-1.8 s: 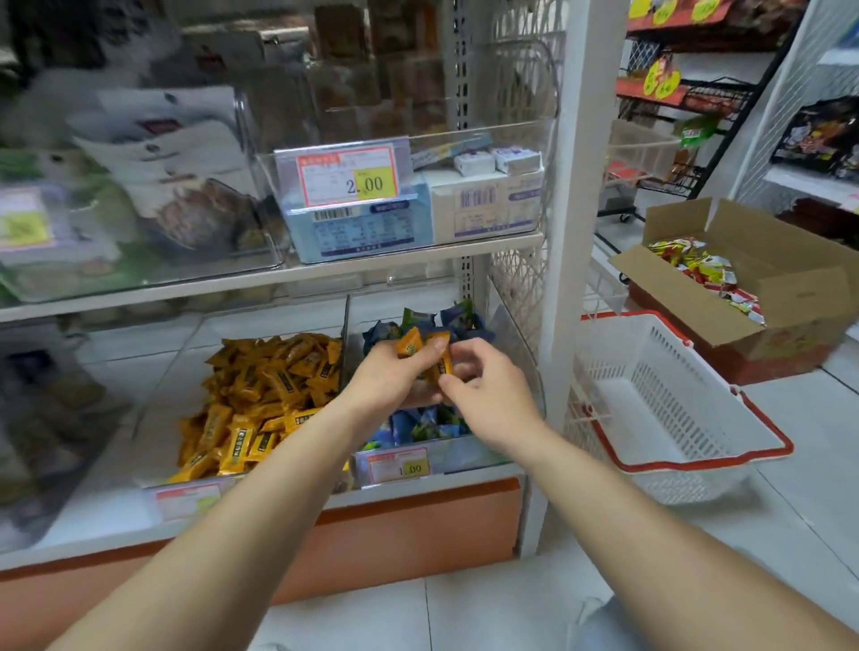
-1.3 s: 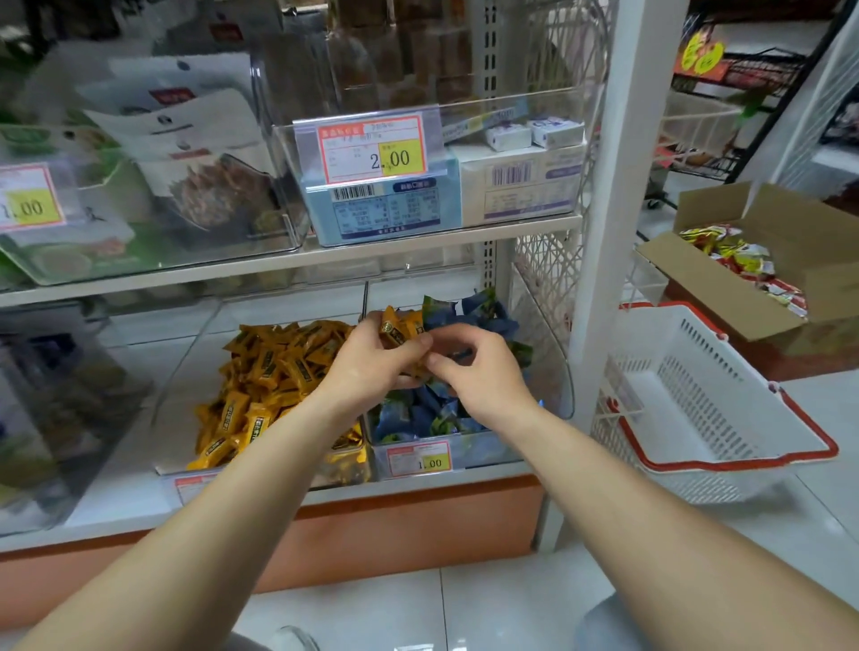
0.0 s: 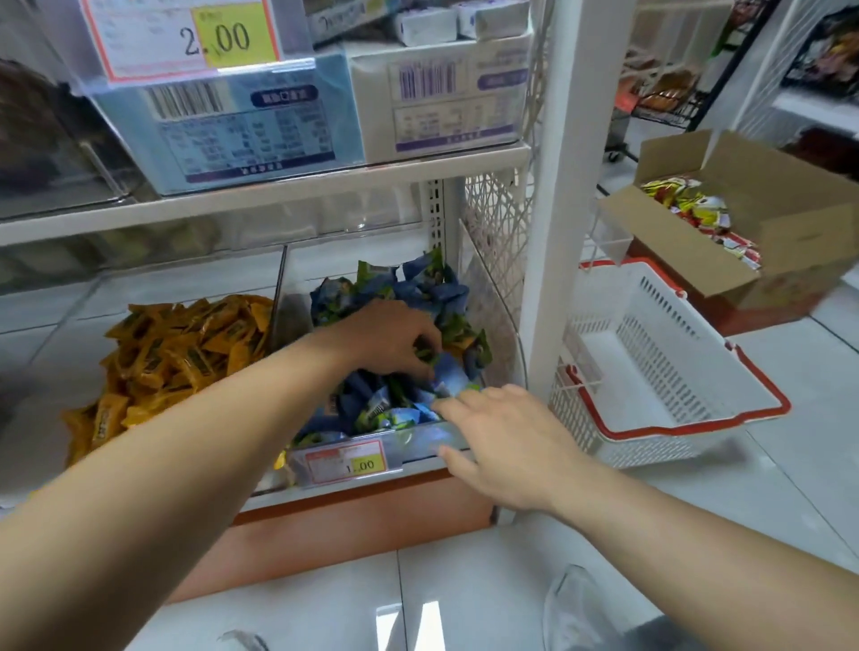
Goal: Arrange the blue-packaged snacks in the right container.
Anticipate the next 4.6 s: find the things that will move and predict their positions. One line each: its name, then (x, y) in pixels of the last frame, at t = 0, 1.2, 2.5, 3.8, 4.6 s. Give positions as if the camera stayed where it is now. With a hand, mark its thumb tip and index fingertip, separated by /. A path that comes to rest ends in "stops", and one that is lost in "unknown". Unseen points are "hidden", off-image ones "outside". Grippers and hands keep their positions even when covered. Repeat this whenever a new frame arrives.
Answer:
yellow snack packets: hidden (432, 324) hidden (365, 321) (376, 312)
left hand: (440, 377)/(438, 355) (414, 371)/(428, 370) (476, 384)/(477, 365) (372, 308)/(373, 297) (385, 300)/(385, 290)
right hand: (435, 439)/(432, 397) (424, 446)/(435, 403) (443, 451)/(443, 406) (367, 326)/(353, 294) (379, 337)/(373, 316)

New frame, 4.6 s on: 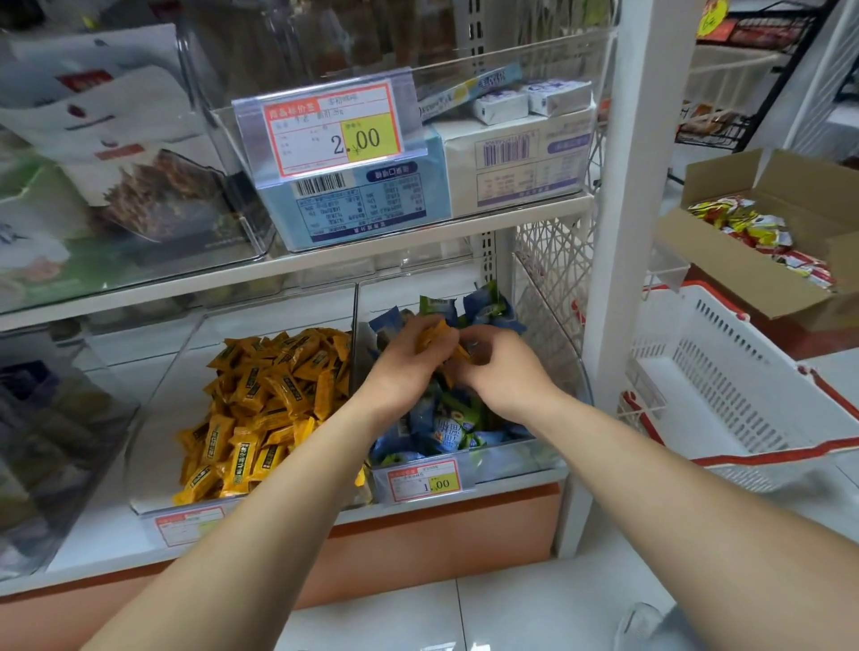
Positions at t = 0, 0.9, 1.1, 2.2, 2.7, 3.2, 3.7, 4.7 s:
yellow snack packets: hidden hidden hidden hidden hidden (487, 392) (433, 371) hidden
left hand: (454, 330)/(451, 321) (469, 405)/(465, 364) (488, 429)/(493, 375) (456, 415)/(461, 393) (443, 346)/(450, 334) (441, 353)/(433, 340) (429, 342)/(433, 342) (507, 364)/(508, 362)
right hand: (448, 364)/(442, 345) (479, 414)/(471, 383) (493, 407)/(484, 386) (502, 405)/(488, 406) (483, 355)/(477, 345) (467, 367)/(473, 358) (446, 364)/(443, 340) (490, 443)/(504, 428)

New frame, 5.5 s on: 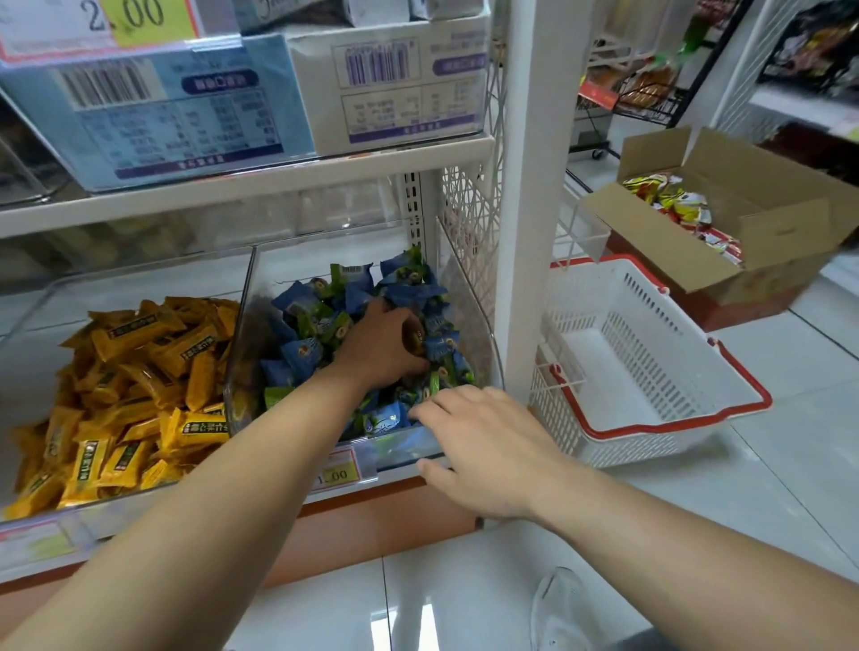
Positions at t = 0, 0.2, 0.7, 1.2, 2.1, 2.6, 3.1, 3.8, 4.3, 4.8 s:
yellow snack packet: hidden hidden hidden (376, 316) (410, 402) (412, 404) (412, 391) (329, 330) hidden hidden
yellow snack packet: hidden hidden hidden hidden hidden hidden (399, 329) (300, 333) (175, 307) hidden
left hand: (431, 364)/(418, 324) (434, 370)/(436, 322) (433, 375)/(428, 350) (405, 319)/(391, 312) (419, 357)/(403, 318) (422, 376)/(413, 329) (415, 343)/(408, 301) (351, 338)/(346, 305) (198, 303)/(179, 259) (438, 359)/(427, 356)
right hand: (411, 453)/(409, 404) (413, 452)/(408, 401) (410, 452)/(409, 403) (397, 380)/(405, 322) (407, 393)/(424, 385) (406, 397)/(421, 391) (406, 384)/(422, 384) (352, 331)/(350, 320) (353, 410)/(365, 372) (411, 448)/(407, 405)

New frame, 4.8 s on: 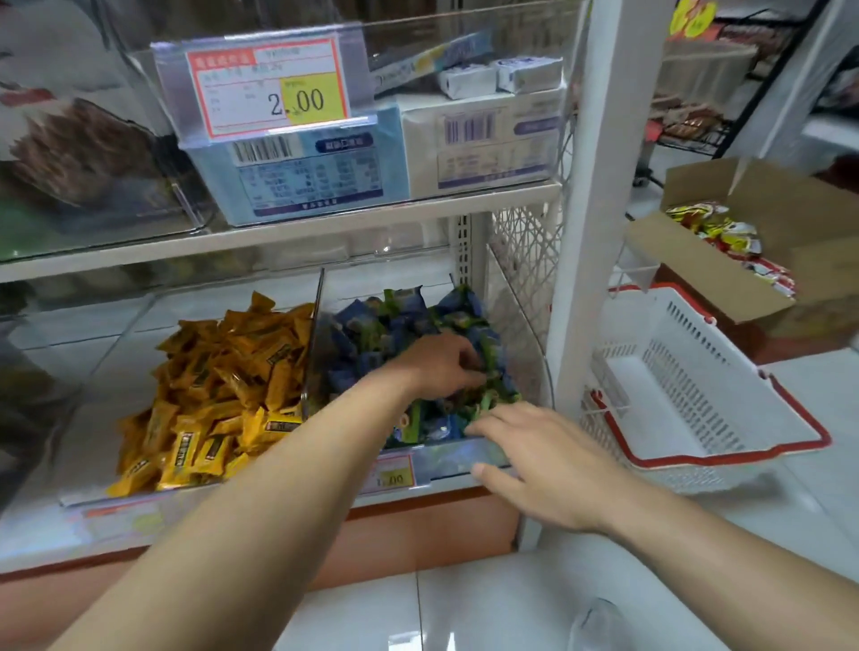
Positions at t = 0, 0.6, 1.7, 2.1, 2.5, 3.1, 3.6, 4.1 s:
yellow snack packets: hidden (478, 367) (544, 416) (528, 400) (540, 390) (566, 398) (569, 400) (557, 409)
yellow snack packet: hidden hidden hidden (495, 354) (558, 375) hidden hidden hidden
left hand: (488, 378)/(477, 375) (487, 372)/(484, 361) (471, 382)/(469, 366) (480, 363)/(481, 345) (507, 395)/(523, 383) (514, 426)/(509, 374) (437, 353)/(429, 308) (466, 392)/(473, 396)
right hand: (467, 459)/(461, 419) (477, 390)/(478, 364) (530, 427)/(547, 421) (520, 373)/(510, 381) (523, 371)/(523, 361) (542, 409)/(556, 398) (545, 410)/(558, 404) (531, 418)/(541, 411)

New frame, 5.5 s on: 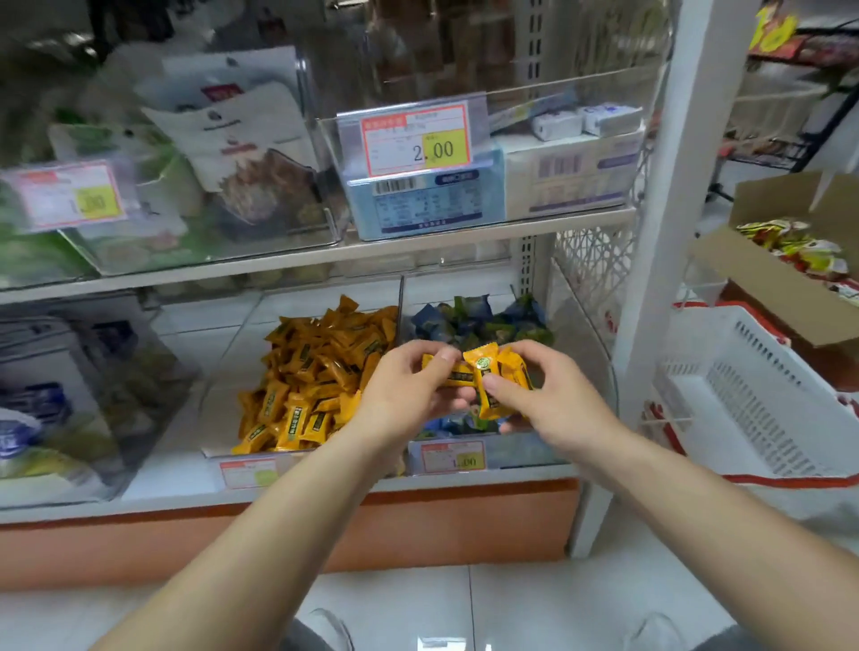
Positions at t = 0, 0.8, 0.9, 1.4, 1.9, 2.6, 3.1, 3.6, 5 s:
yellow snack packets: (491, 377) (302, 322) (300, 326) hidden hidden hidden hidden hidden hidden
left hand: (452, 350)/(460, 355) (269, 352)/(260, 322) (288, 357)/(283, 328) (302, 386)/(275, 343) (379, 368)/(373, 331) (406, 386)/(396, 338) stops
right hand: (482, 376)/(485, 359) (284, 321)/(291, 286) (308, 324)/(315, 293) (300, 360)/(302, 310) (428, 342)/(422, 325) (451, 413)/(451, 384) (432, 429)/(423, 406) (422, 438)/(433, 408) (480, 398)/(479, 397)

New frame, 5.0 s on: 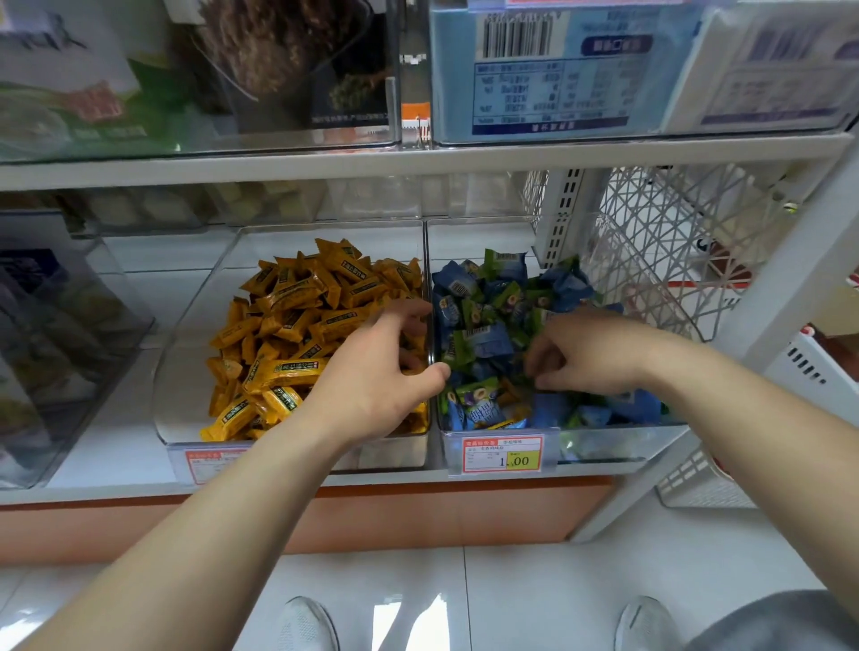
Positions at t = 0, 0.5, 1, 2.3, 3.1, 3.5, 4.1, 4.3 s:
yellow snack packet: (514, 396) (520, 380) (496, 304) (416, 310) (441, 287) (357, 254) hidden hidden
left hand: (450, 363)/(430, 297) (451, 362)/(430, 298) (490, 327)/(472, 258) (419, 318)/(416, 298) (432, 286)/(443, 267) (386, 253)/(385, 263) (460, 358)/(433, 307) (454, 355)/(428, 302)
right hand: (528, 380)/(525, 380) (513, 388)/(507, 363) (496, 308)/(497, 309) (490, 433)/(493, 413) (463, 283)/(466, 268) (388, 303)/(387, 255) (508, 430)/(530, 417) (510, 404)/(523, 399)

